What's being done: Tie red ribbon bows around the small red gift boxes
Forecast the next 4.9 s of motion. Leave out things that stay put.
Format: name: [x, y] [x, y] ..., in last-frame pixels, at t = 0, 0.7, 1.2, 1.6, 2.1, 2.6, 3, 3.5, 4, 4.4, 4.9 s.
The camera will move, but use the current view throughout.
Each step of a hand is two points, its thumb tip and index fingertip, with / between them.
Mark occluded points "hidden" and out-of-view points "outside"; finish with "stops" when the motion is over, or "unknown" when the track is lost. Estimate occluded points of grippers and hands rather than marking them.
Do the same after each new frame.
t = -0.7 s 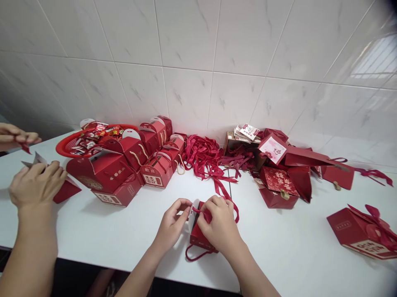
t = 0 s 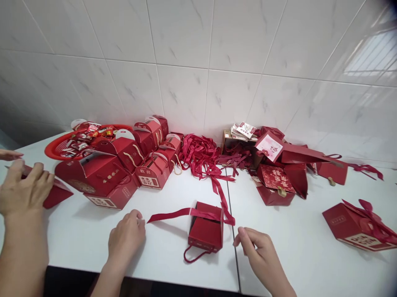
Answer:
red satin ribbon: [197, 213] [207, 213] [207, 216] [207, 217] [210, 216] [211, 216] [223, 192] [211, 195] [214, 192] [210, 215] [210, 212]
left hand: [147, 220]/[146, 224] [173, 204]/[175, 199] [167, 187]/[175, 186] [107, 187]/[138, 193] [193, 170]/[198, 168] [202, 175]/[200, 176] [220, 194]/[207, 189] [203, 177]/[205, 179] [194, 191]/[194, 179] [164, 210]/[166, 208] [203, 208]/[196, 209]
right hand: [237, 229]/[236, 248] [250, 219]/[247, 220] [265, 205]/[260, 203] [253, 186]/[246, 184] [255, 184]/[251, 180] [251, 182]/[247, 178] [222, 199]/[217, 193] [232, 195]/[215, 194] [246, 199]/[239, 192] [266, 222]/[268, 216] [221, 213]/[226, 200]

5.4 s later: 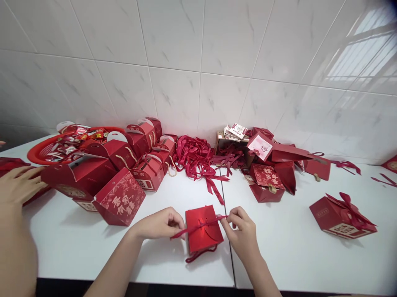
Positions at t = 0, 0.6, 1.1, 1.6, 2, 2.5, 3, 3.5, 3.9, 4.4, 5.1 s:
small red gift box with cord handle: [203, 230] [202, 242] [204, 242] [204, 247] [206, 238] [208, 233] [244, 238] [308, 204] stops
red satin ribbon: [204, 224] [205, 230] [206, 231] [207, 236] [206, 229] [208, 224] [245, 230] [314, 190] stops
red gift box with gold floral print: [120, 198] [120, 198] [120, 198] [120, 198] [120, 198] [120, 198] [120, 198] [141, 202] [179, 213] [200, 219] [201, 224]
left hand: [186, 235]/[185, 241] [194, 234]/[207, 227] [196, 239]/[210, 232] [201, 235]/[207, 240] [193, 227]/[190, 236] [188, 220]/[188, 225] [130, 196]/[87, 189] [137, 204]/[131, 202] [173, 209]/[172, 206] [190, 216]/[171, 196] [193, 219]/[194, 216]
right hand: [224, 218]/[226, 231] [201, 234]/[199, 238] [209, 238]/[207, 239] [213, 244]/[209, 242] [226, 229]/[225, 230] [227, 236]/[227, 231] [253, 254]/[247, 221] [235, 201]/[224, 191] [226, 200]/[220, 202] [207, 204]/[206, 194] [223, 161]/[222, 166]

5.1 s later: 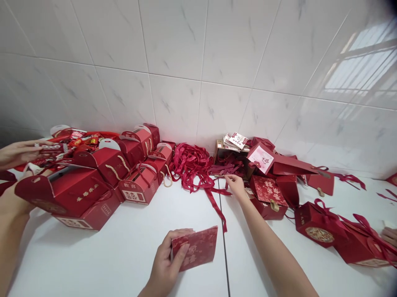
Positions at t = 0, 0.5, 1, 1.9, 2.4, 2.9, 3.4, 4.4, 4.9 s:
red gift box with gold floral print: [195, 248] [195, 249] [192, 245] [192, 232] [193, 229] [193, 227] [194, 227] [193, 269] outside
thin dark red handle strap: hidden hidden [219, 185] [243, 238] [224, 237] [222, 248] [233, 244] [222, 230] [202, 241]
left hand: [186, 243]/[189, 238] [186, 242]/[189, 240] [186, 236]/[187, 234] [200, 256]/[214, 260] [191, 255]/[201, 256] [185, 249]/[196, 254] [188, 217]/[183, 198] [176, 224]/[190, 241] [196, 233]/[195, 232]
right hand: [222, 173]/[221, 178] [218, 173]/[222, 174] [219, 173]/[220, 175] [217, 262]/[217, 255] [206, 255]/[203, 248] [199, 260]/[200, 256] [207, 230]/[207, 230] [202, 245]/[209, 221] outside/[197, 273]

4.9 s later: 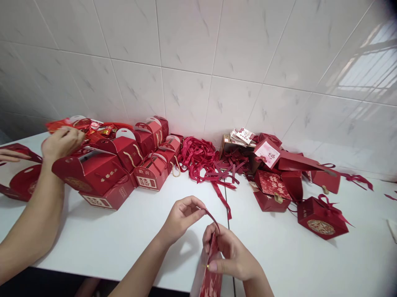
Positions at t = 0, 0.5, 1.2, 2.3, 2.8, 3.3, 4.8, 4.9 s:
red gift box with gold floral print: [210, 272] [201, 256] [202, 251] [205, 232] [208, 230] [218, 242] [321, 222] [321, 222]
thin dark red handle strap: [212, 219] [222, 227] [223, 230] [223, 244] [223, 243] [230, 241] [343, 215] [343, 215]
small red gift box with cord handle: [151, 173] [151, 173] [151, 173] [151, 173] [151, 173] [151, 173] [180, 205] [188, 215]
red satin ribbon: [222, 198] [222, 198] [222, 198] [222, 198] [222, 198] [222, 198] [225, 215] [230, 213]
left hand: [206, 212]/[205, 212] [210, 238]/[207, 237] [205, 241]/[208, 244] [207, 243]/[212, 223] [208, 242]/[207, 241] [215, 242]/[219, 240] [166, 207]/[174, 190] [172, 217]/[185, 198]
right hand: [210, 273]/[207, 244] [216, 238]/[222, 230] [215, 241]/[225, 229] [219, 238]/[227, 243] [217, 238]/[224, 241] [224, 243]/[222, 231] [237, 238]/[228, 225] [243, 238]/[235, 225]

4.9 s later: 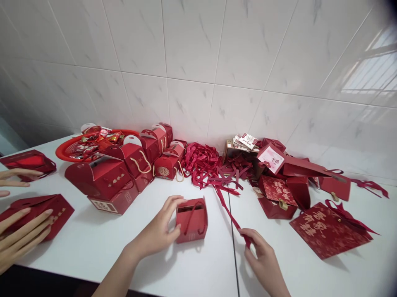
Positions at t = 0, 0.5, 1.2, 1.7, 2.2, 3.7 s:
small red gift box with cord handle: [191, 220] [195, 222] [202, 231] [204, 227] [204, 223] [203, 222]
red satin ribbon: [233, 219] [260, 228] [246, 226] [234, 254] [235, 256] [237, 252]
left hand: [176, 223]/[188, 204] [193, 223]/[199, 223] [196, 218]/[200, 219] [207, 227]/[222, 219] [207, 226]/[217, 219] [213, 228]/[221, 218]
right hand: [247, 246]/[239, 232] [319, 252]/[333, 243] [257, 225]/[257, 225] [226, 229]/[225, 228] [225, 227]/[222, 226] [223, 221]/[223, 226]

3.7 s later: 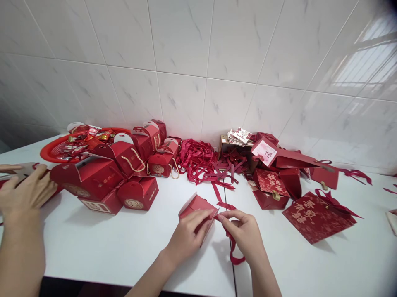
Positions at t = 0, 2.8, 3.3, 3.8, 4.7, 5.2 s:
small red gift box with cord handle: [198, 217] [200, 217] [201, 218] [202, 219] [200, 219] [198, 228]
red satin ribbon: [232, 244] [225, 205] [212, 250] [220, 223] [240, 221] [196, 206]
left hand: [208, 222]/[216, 212] [204, 217]/[211, 214] [203, 215]/[209, 213] [190, 206]/[195, 202] [197, 206]/[189, 190] [183, 204]/[186, 199]

